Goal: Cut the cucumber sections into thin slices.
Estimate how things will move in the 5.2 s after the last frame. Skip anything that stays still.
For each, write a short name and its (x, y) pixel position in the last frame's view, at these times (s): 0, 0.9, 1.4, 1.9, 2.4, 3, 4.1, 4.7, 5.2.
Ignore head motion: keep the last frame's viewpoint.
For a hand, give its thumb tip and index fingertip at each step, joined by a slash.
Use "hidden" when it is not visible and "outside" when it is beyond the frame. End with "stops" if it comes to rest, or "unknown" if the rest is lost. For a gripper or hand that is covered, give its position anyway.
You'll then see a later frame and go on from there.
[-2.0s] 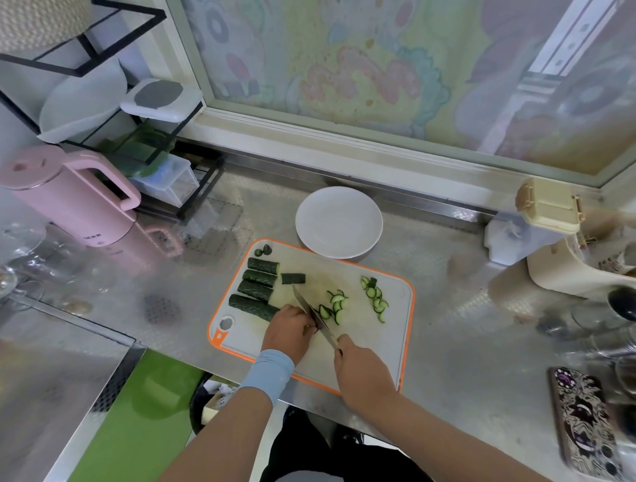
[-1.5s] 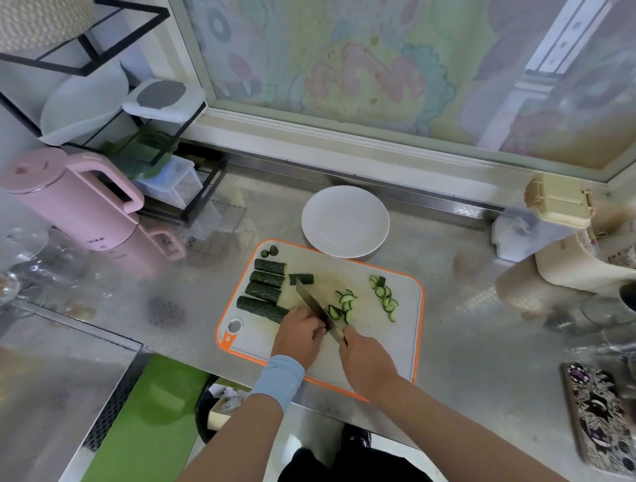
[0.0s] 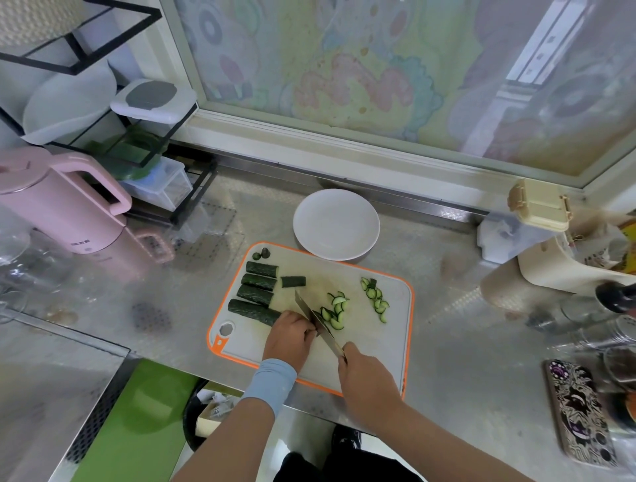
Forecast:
kitchen knife: (322, 328) (320, 325) (320, 328) (318, 325) (312, 311) (352, 307) (359, 311) (357, 302) (357, 300)
long cucumber section: (275, 318) (275, 318) (275, 318) (275, 318) (274, 318) (289, 326) stops
left hand: (311, 339)/(312, 337) (309, 339)/(312, 336) (309, 341)/(311, 337) (309, 338)/(312, 336) (308, 335)/(310, 337) (269, 293)/(279, 286) (351, 286)/(349, 286) (333, 294)/(330, 284) (317, 292)/(333, 292)
right hand: (343, 354)/(348, 363) (339, 351)/(346, 360) (341, 356)/(347, 364) (338, 352)/(342, 361) (331, 340)/(333, 347) (363, 319)/(367, 318) (365, 317)/(368, 316) (367, 308)/(370, 306) (371, 304)/(378, 305)

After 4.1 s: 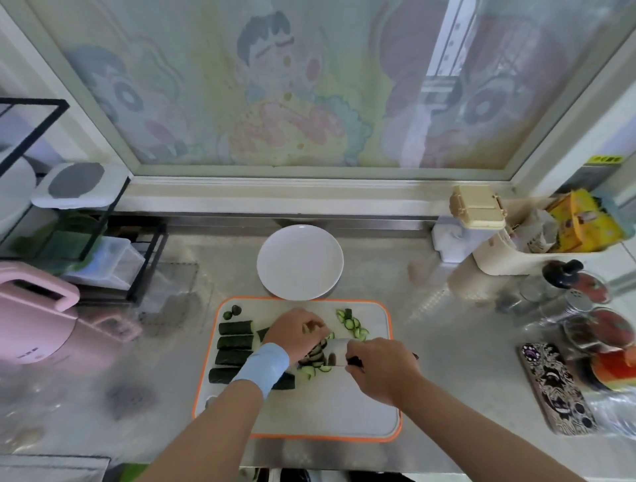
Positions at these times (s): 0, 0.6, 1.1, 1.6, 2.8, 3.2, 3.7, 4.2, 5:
kitchen knife: (340, 353) (336, 345) (335, 345) (337, 346) (311, 357) (308, 352) (315, 355) (301, 369) (321, 341)
short cucumber piece: (264, 334) hidden hidden hidden (270, 344) hidden hidden hidden (275, 348)
pile of thin cucumber slices: (318, 355) (312, 349) (313, 349) (311, 347) (311, 347) (307, 351) (316, 336) (314, 342) (328, 329)
left hand: (327, 329)/(324, 328) (312, 341)/(307, 330) (296, 341)/(311, 336) (260, 340)/(291, 336) (256, 349)/(272, 324) (266, 362)/(269, 354) (264, 370)/(273, 353) (259, 361)/(266, 364) (272, 349)/(276, 335)
right hand: (347, 359)/(350, 355) (347, 350)/(349, 344) (349, 346)/(356, 343) (349, 344)/(360, 341) (334, 372)/(342, 385) (330, 367)/(337, 382) (337, 368)/(345, 383) (323, 381)/(331, 394) (336, 356)/(344, 371)

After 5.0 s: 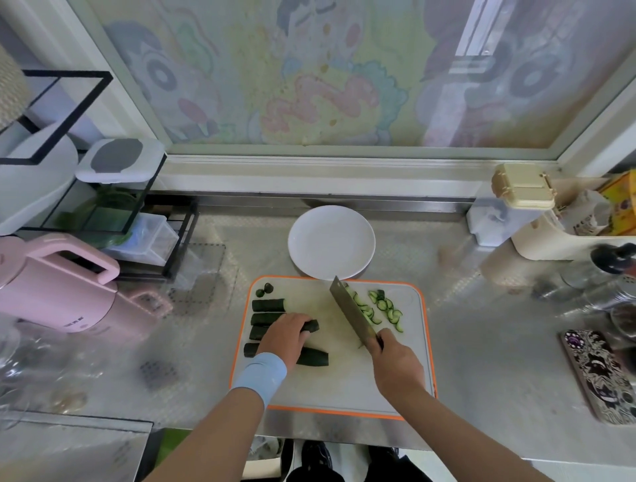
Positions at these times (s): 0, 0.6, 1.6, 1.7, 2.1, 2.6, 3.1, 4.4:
kitchen knife: (358, 320) (365, 325) (351, 301) (346, 300) (347, 290) (348, 297) (340, 326) (351, 349)
long cucumber section: (307, 357) (307, 357) (316, 355) (308, 357) (316, 331) (318, 299) (309, 303) (309, 303)
short cucumber piece: (309, 326) (317, 325) (335, 340) (335, 340) (335, 340) (335, 340) (325, 345) (332, 349)
pile of thin cucumber slices: (364, 308) (378, 307) stops
left hand: (307, 327)/(310, 313) (312, 332)/(315, 327) (328, 362)/(328, 333) (309, 361)/(314, 340) (313, 335)/(313, 320) (328, 309)/(327, 302) (326, 349)/(324, 339) (328, 361)/(334, 352)
right hand: (374, 335)/(381, 350) (383, 345)/(387, 362) (369, 321)/(373, 336) (366, 321)/(371, 334) (366, 310)/(369, 322) (366, 314)/(361, 320) (367, 337)/(358, 334) (375, 356)/(361, 345)

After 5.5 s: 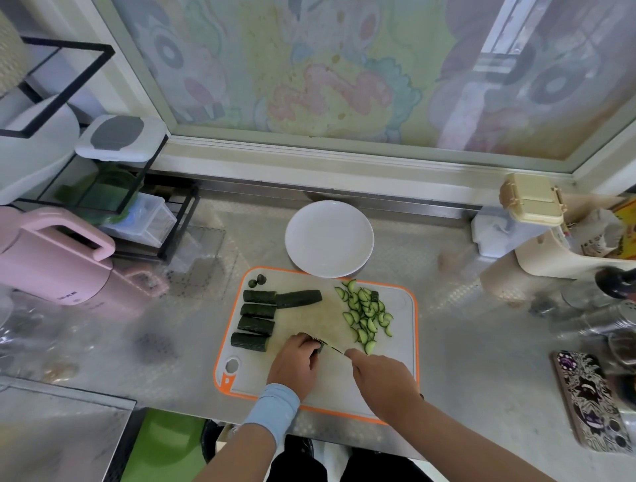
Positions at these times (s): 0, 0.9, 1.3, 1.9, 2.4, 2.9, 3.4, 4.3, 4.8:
kitchen knife: (333, 348) (330, 348) (322, 344) (324, 348) (320, 346) (326, 350) (317, 347) (320, 350) (322, 353)
right hand: (365, 363)/(350, 352) (361, 361)/(350, 352) (353, 360)/(341, 349) (356, 362)/(347, 355) (352, 360)/(345, 354) (357, 362)/(351, 359) (347, 358)/(343, 356) (352, 361)/(345, 358) (353, 363)/(349, 361)

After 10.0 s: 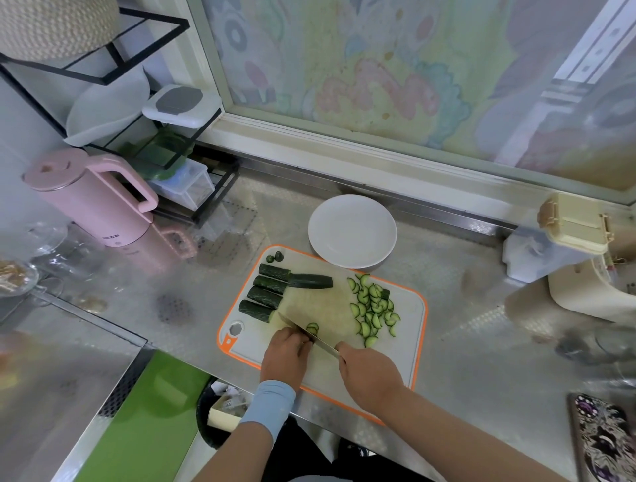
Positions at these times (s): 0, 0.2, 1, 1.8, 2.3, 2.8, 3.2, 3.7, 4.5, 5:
kitchen knife: (317, 341) (313, 337) (314, 339) (316, 342) (314, 340) (319, 343) (312, 340) (317, 343) (344, 324) (357, 329)
short cucumber piece: (307, 340) (308, 339) (307, 340) (306, 340) (306, 340) (305, 339) (306, 341) (306, 342) (329, 333) hidden
left hand: (308, 342)/(308, 343) (308, 343)/(307, 344) (307, 346)/(308, 346) (305, 344)/(306, 345) (306, 343)/(306, 342) (305, 343)/(305, 344) (306, 341)/(306, 343) (304, 345)/(305, 346) (314, 337)/(324, 329) (345, 326)/(339, 308)
right hand: (345, 353)/(344, 356) (339, 350)/(338, 353) (341, 353)/(339, 355) (343, 357)/(342, 359) (340, 354)/(338, 355) (345, 358)/(345, 361) (339, 354)/(337, 356) (342, 356)/(343, 359) (356, 336)/(354, 331) (359, 338)/(365, 332)

